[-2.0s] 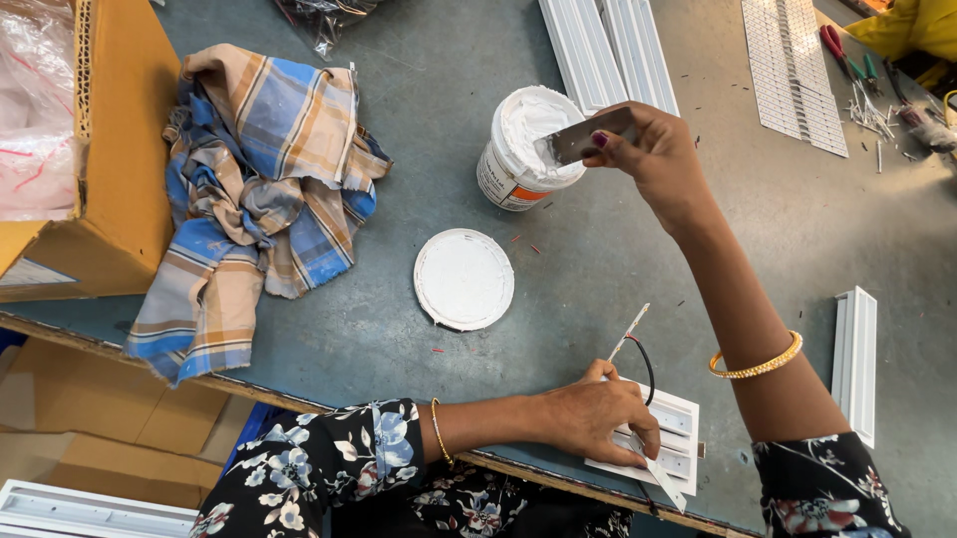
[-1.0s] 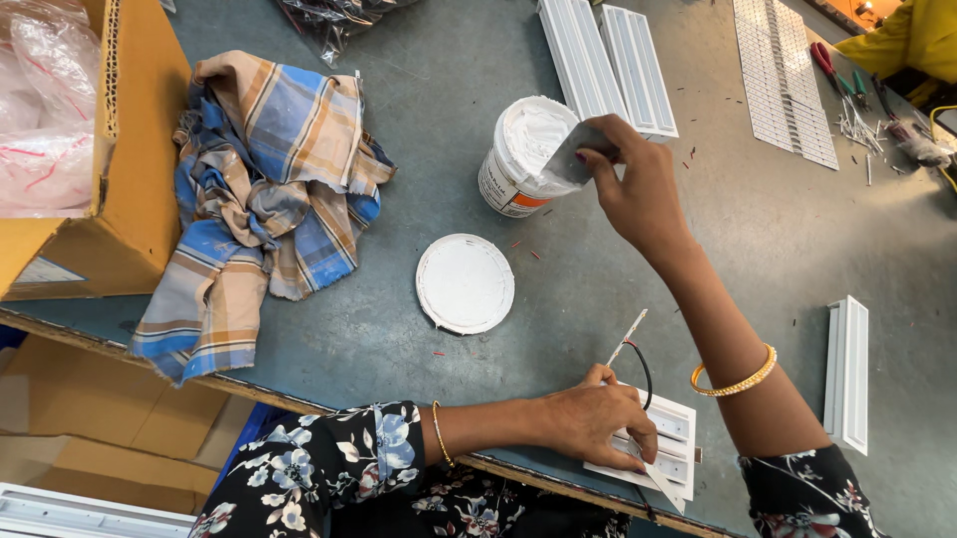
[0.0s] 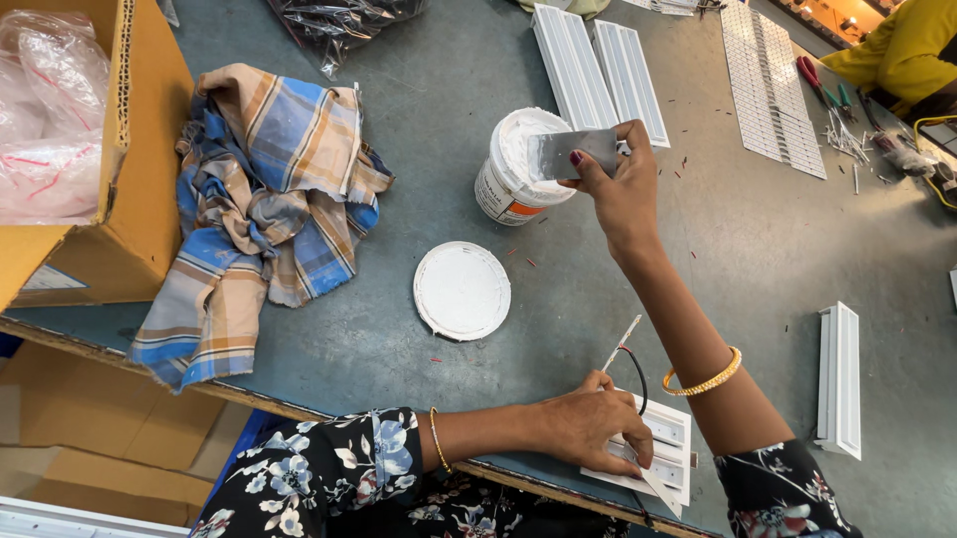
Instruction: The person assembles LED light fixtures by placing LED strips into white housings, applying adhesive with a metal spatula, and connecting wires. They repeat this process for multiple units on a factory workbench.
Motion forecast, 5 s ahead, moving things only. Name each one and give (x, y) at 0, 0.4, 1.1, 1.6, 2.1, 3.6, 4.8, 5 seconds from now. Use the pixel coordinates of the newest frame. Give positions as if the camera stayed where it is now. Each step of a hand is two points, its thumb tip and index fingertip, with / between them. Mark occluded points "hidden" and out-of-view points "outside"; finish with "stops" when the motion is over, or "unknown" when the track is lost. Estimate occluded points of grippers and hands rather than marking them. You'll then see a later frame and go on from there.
metal spatula: (573, 154) (637, 185) outside (671, 535) (663, 526) (615, 496) (646, 514) (659, 509)
white LED strip: (658, 487) (648, 480) (623, 486) (611, 463) (594, 460) (597, 463) (604, 467) (606, 465)
left hand: (636, 483)/(638, 470) (621, 479)/(636, 468) (607, 503)/(609, 478) (590, 482)/(586, 455) (566, 462)/(562, 456) (573, 461)/(573, 473) stops
right hand: (577, 151)/(602, 141) (647, 194)/(659, 175) outside outside/(679, 530) outside/(672, 519) (612, 514)/(615, 489) outside/(652, 503) outside/(666, 499)

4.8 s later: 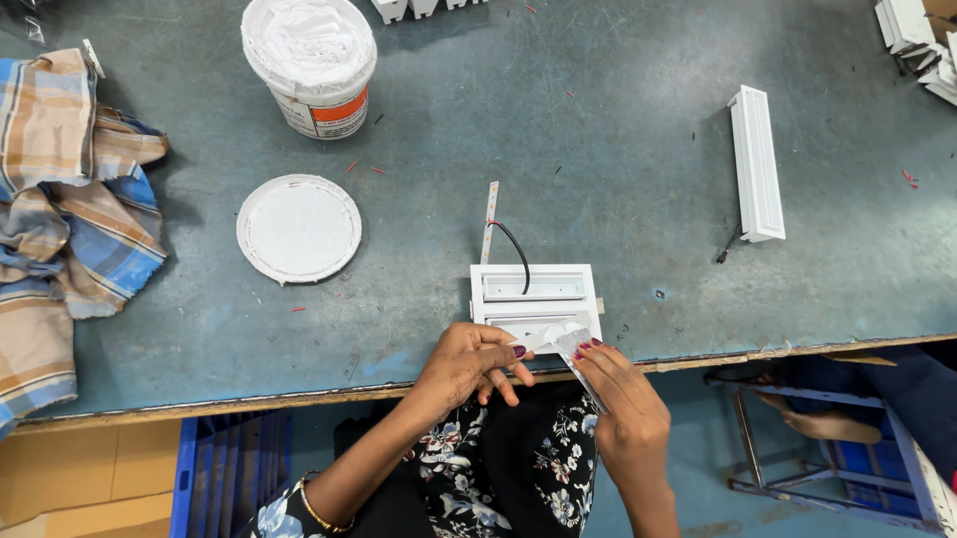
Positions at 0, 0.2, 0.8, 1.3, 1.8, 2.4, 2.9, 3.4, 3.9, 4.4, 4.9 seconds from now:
metal spatula: (583, 366) (593, 357) (595, 360) (570, 355) (549, 370) (542, 379) (551, 383) (590, 346) (613, 309) (608, 313) (593, 326)
right hand: (611, 392)/(583, 354) (623, 390)/(593, 346) (628, 394)/(598, 350) (595, 384)/(572, 349) (575, 401)/(550, 365) (567, 409)/(543, 381) (582, 400)/(558, 377) (599, 358)/(602, 335) (616, 315)/(634, 286) (611, 315)/(627, 292) (596, 330)/(612, 303)

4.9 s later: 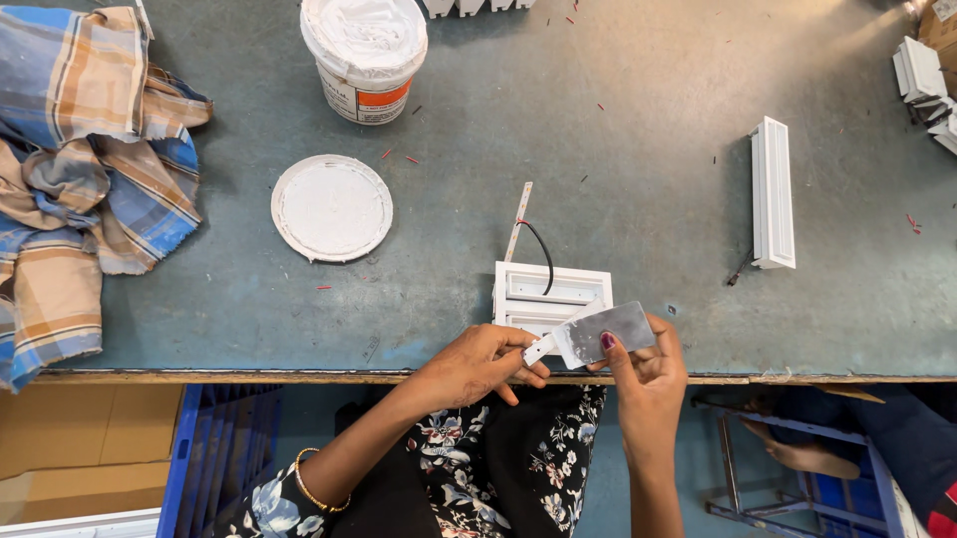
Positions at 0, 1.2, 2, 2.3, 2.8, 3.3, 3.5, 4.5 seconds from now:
metal spatula: (604, 335) (583, 339) (592, 383) (573, 386) (594, 359) (622, 355) (616, 347) (578, 385)
right hand: (607, 339)/(624, 314) (589, 339)/(603, 308) (613, 391)/(623, 384) (591, 396)/(598, 408) (615, 378)/(607, 377) (636, 370)/(634, 368) (630, 361)/(629, 360) (595, 391)/(604, 400)

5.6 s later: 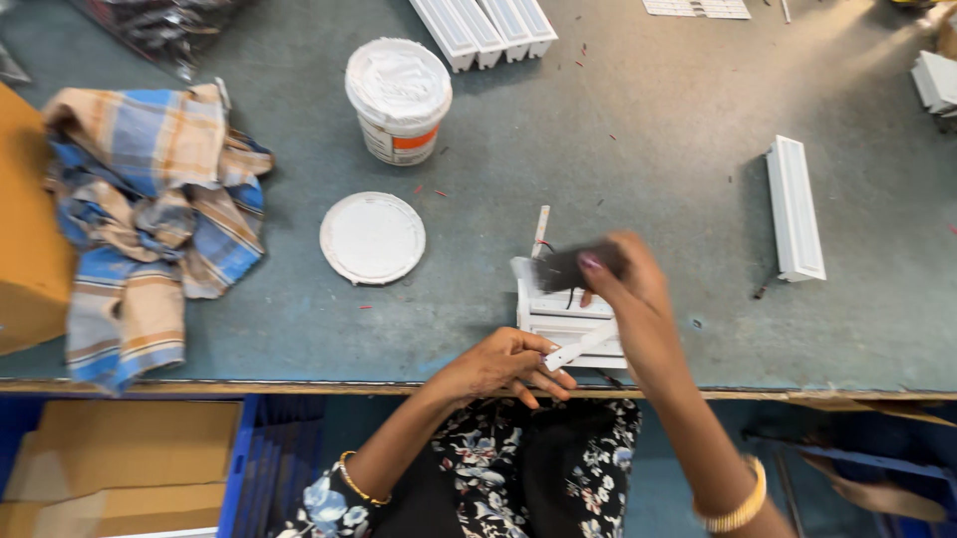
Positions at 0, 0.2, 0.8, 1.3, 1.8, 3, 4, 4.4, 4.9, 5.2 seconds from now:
metal spatula: (568, 269) (461, 247) (424, 260) stops
left hand: (544, 353)/(563, 354) (543, 351)/(560, 352) (539, 353)/(559, 356) (534, 345)/(554, 351) (531, 330)/(538, 312) (542, 347)/(550, 315) (550, 342)/(545, 301) (548, 341)/(543, 298) (550, 346)/(548, 314) (551, 347)/(551, 322)
right hand: (587, 269)/(587, 256) (478, 239)/(484, 214) (536, 261)/(528, 237) (639, 342)/(625, 323) (640, 345)/(627, 340) (642, 336)/(640, 352) (621, 345)/(635, 347) (621, 349)/(617, 342) stops

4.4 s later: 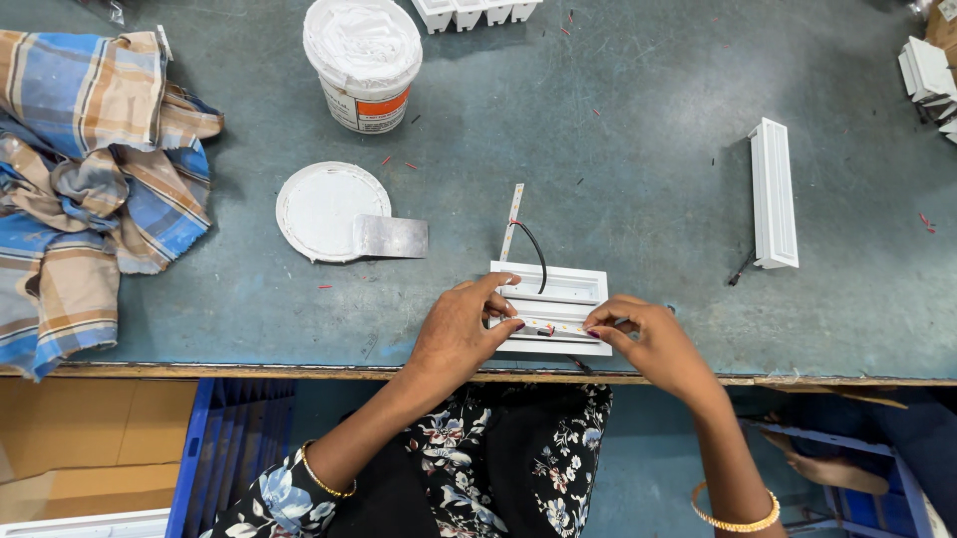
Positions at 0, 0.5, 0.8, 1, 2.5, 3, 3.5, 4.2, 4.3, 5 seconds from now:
white LED strip: (550, 327) (550, 326) (550, 326) (550, 325) (555, 327) (553, 314) (555, 358) (556, 375) stops
white double-channel light housing: (550, 308) (550, 308) (550, 308) (550, 308) (550, 308) (553, 303) (565, 342) (555, 354) stops
left hand: (520, 323)/(517, 279) (522, 328)/(521, 296) (522, 329)/(524, 304) (519, 327)/(523, 303) (521, 352)/(547, 313) (515, 342)/(538, 298) (512, 381)/(538, 336) (516, 398)/(533, 364) (516, 402)/(530, 368) (516, 404)/(540, 369)
right hand: (594, 332)/(591, 325) (594, 332)/(589, 324) (593, 330)/(590, 323) (591, 330)/(588, 323) (593, 323)/(608, 307) (572, 364)/(591, 362) (531, 411)/(552, 403) (526, 401)/(524, 386) (527, 406)/(524, 390) (528, 408)/(525, 393)

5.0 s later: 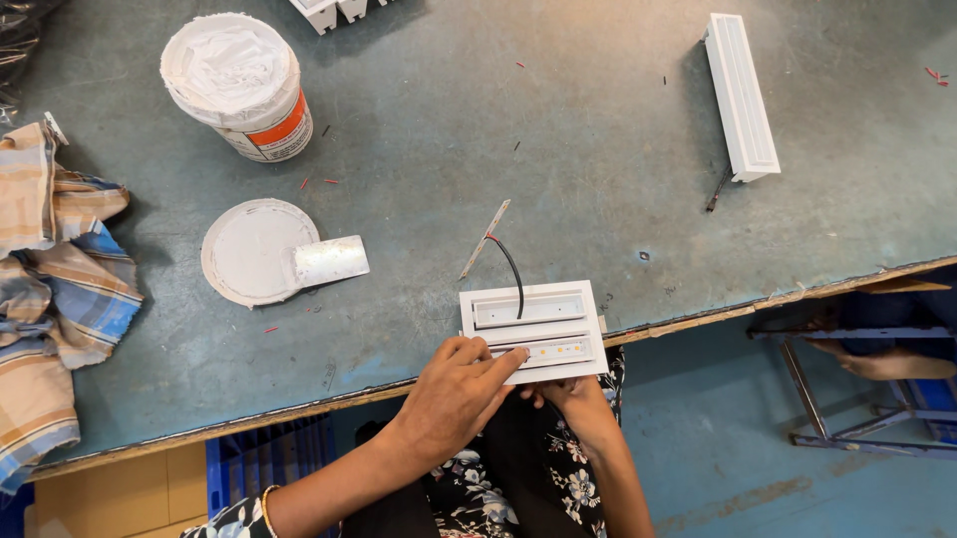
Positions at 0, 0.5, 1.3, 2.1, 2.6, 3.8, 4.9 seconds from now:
white LED strip: (541, 354) (541, 351) (537, 351) (563, 318) (577, 301) hidden hidden
white double-channel light housing: (532, 333) (532, 332) (536, 327) (550, 299) (567, 291) (560, 248) (560, 248)
blue and tan plaid cloth: (52, 287) (52, 287) (52, 287) (52, 287) (52, 287) (54, 262) (108, 289)
left hand: (505, 390)/(520, 350) (507, 391)/(523, 344) (515, 352)/(474, 265) (501, 328)/(448, 263) (529, 364)/(483, 295) (66, 228)/(68, 233) (107, 300)/(105, 285)
right hand: (535, 383)/(529, 369) (538, 382)/(529, 365) (607, 356)/(610, 347) (616, 280)/(652, 260) (618, 264)/(664, 233) (427, 251)/(424, 210) (170, 258)/(155, 250)

